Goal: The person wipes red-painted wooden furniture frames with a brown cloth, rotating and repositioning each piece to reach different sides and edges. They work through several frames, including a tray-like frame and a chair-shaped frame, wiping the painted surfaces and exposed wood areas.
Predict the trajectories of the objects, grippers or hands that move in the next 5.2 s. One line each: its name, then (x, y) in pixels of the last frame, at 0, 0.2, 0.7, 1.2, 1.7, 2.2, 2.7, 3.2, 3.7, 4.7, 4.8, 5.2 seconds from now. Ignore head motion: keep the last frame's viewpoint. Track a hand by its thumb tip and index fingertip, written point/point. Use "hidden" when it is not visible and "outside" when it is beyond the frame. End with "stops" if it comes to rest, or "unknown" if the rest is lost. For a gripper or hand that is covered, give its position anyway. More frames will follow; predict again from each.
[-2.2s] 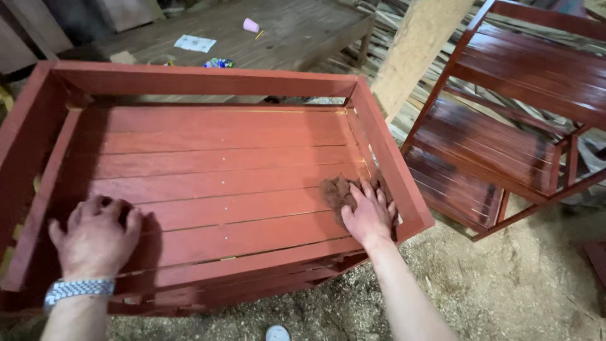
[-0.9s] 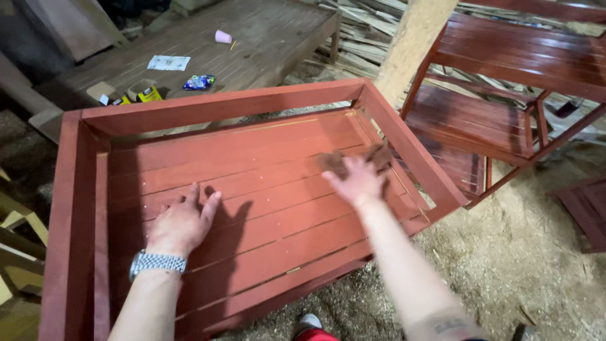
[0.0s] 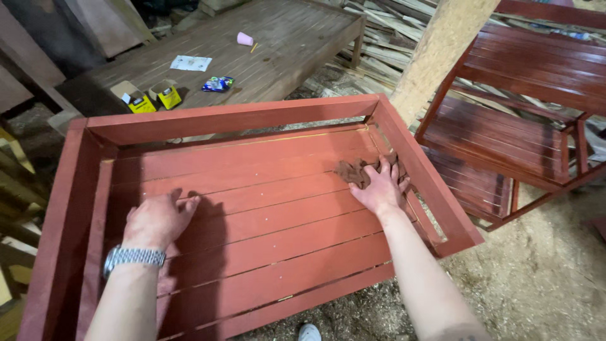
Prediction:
brown cloth: (365, 171) (363, 172) (237, 199) (282, 193) (374, 156) (240, 186) (381, 142) (284, 182) (314, 181) (247, 198) (245, 198) (165, 193)
left hand: (197, 203)/(179, 191) (208, 220)/(185, 187) (194, 207)/(205, 181) (230, 226)/(215, 185) (249, 224)/(222, 187) (242, 231)/(209, 197) (241, 229)/(202, 195) (247, 228)/(205, 192) (226, 195)/(203, 171) (169, 219)/(180, 222) (160, 213)/(169, 214) (116, 187)/(129, 191)
right hand: (353, 188)/(367, 168) (345, 189)/(361, 170) (247, 191)/(248, 174) (238, 233)/(243, 189) (366, 171)/(377, 151) (230, 204)/(225, 189) (368, 156)/(377, 142) (298, 199)/(287, 186) (301, 198)/(308, 180) (249, 181)/(238, 169) (247, 179)/(237, 167) (157, 188)/(171, 157)

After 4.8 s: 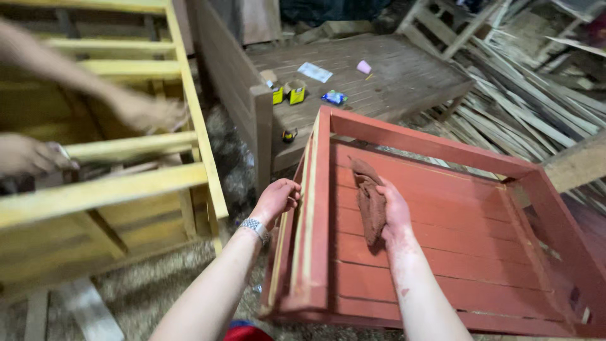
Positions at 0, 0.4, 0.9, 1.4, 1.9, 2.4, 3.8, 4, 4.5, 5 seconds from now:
brown cloth: (369, 201) (354, 172) (307, 177) (321, 172) (342, 173) (349, 136) (345, 139) (352, 138) (351, 163) (355, 140)
red wooden shelf rack with tray top: (421, 227) (421, 227) (421, 227) (426, 233) (415, 242) (423, 243) (439, 245) (438, 244) (439, 250) (442, 247)
left hand: (293, 185)/(299, 189) (285, 152)/(291, 159) (300, 170)/(304, 142) (334, 203)/(333, 195) (328, 153)/(327, 154) (344, 122)/(347, 108) (349, 127)/(360, 129) (346, 116)/(350, 98) (348, 151)/(341, 117) (337, 95)/(352, 115)
right hand: (380, 185)/(371, 172) (353, 166)/(366, 147) (299, 204)/(337, 149) (345, 199)/(385, 189) (302, 231)/(370, 214) (327, 250)/(358, 227) (327, 262)/(336, 234) (327, 243)/(335, 226) (324, 265)/(335, 233) (333, 253)/(344, 219)

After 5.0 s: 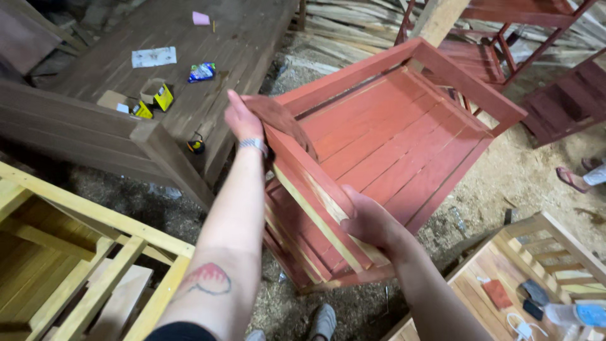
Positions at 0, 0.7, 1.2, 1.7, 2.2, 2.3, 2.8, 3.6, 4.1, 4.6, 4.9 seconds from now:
brown cloth: (275, 118) (316, 164) (307, 129) (313, 128) (319, 141) (326, 153) (292, 172) (269, 217) (309, 203) (323, 201) (306, 174)
red wooden shelf rack with tray top: (383, 152) (386, 152) (391, 146) (395, 148) (394, 146) (393, 147) (393, 151) (392, 147) stops
left hand: (231, 91)/(254, 98) (321, 151)/(310, 160) (309, 103)/(280, 97) (312, 96)/(289, 93) (314, 138)/(304, 137) (317, 154)/(308, 153) (224, 147)/(243, 128) (265, 203)/(263, 163) (348, 176)/(325, 157) (356, 209)/(348, 190) (316, 153)/(292, 139)
right hand: (344, 222)/(330, 193) (350, 230)/(332, 198) (351, 227)/(341, 201) (354, 234)/(337, 202) (351, 229)/(335, 197) (352, 227)/(338, 196) (357, 217)/(352, 192) (365, 199)/(355, 200) (363, 191)/(350, 190) (364, 190)/(349, 191) (363, 185)/(349, 187)

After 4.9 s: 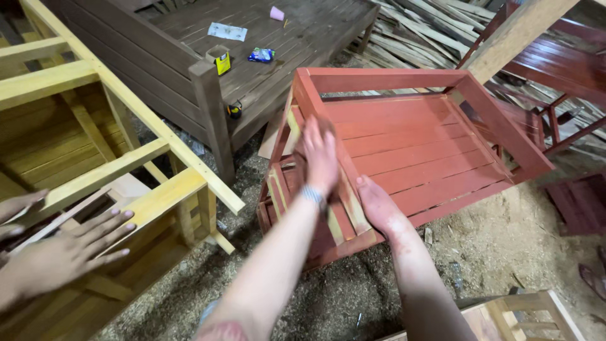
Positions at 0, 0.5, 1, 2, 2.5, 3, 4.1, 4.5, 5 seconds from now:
brown cloth: (312, 152) (322, 188) (324, 199) (323, 193) (332, 211) (333, 212) (341, 229) (324, 182) (350, 246)
left hand: (328, 134)/(312, 117) (349, 184)/(334, 162) (354, 212)/(345, 184) (345, 168)/(331, 149) (367, 208)/(348, 181) (368, 230)/(350, 202) (370, 237)/(365, 209) (345, 162)/(336, 148) (364, 186)/(363, 176)
right hand: (360, 179)/(348, 180) (361, 181)/(346, 182) (361, 176)/(349, 174) (379, 191)/(357, 191) (379, 196)/(359, 190) (378, 199)/(356, 198) (384, 202)/(361, 200) (386, 207)/(367, 200) (385, 208)/(365, 199)

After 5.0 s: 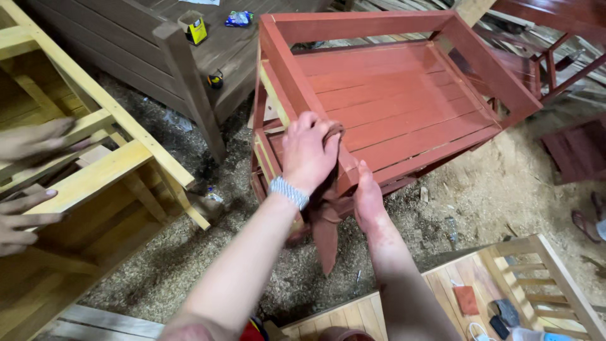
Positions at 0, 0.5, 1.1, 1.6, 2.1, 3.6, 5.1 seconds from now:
brown cloth: (326, 204) (340, 190) (317, 188) (321, 196) (329, 199) (316, 163) (263, 100)
red wooden shelf rack with tray top: (379, 99) (378, 98) (378, 99) (386, 102) (387, 102) (386, 109) (376, 97)
left hand: (338, 140)/(337, 130) (352, 162)/(350, 155) (309, 171)/(309, 150) (336, 189)/(338, 178) (344, 190)/(347, 179) (354, 166)/(349, 138) (275, 53)/(270, 39)
right hand: (365, 164)/(345, 157) (364, 160)/(346, 159) (361, 162)/(344, 155) (370, 162)/(349, 156) (377, 164)/(356, 156) (382, 173)/(363, 174) (318, 127)/(328, 127)

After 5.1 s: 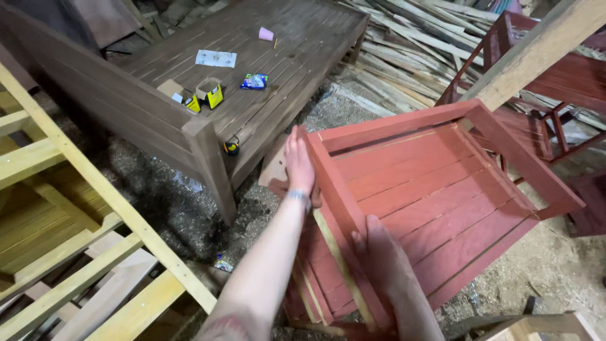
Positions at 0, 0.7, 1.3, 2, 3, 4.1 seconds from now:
brown cloth: (289, 185) (281, 206) (282, 188) (283, 232) (290, 244) (370, 215)
red wooden shelf rack with tray top: (417, 204) (416, 202) (414, 205) (406, 202) (398, 210) (437, 209)
left hand: (302, 140)/(296, 125) (302, 166)/(293, 150) (306, 174)/(300, 162) (287, 210)/(309, 208) (280, 196)/(290, 200) (364, 171)/(384, 179)
right hand: (356, 233)/(365, 229) (355, 239)/(369, 237) (357, 229)/(370, 230) (335, 246)/(354, 240) (370, 306)/(364, 285) (513, 269)/(514, 255)

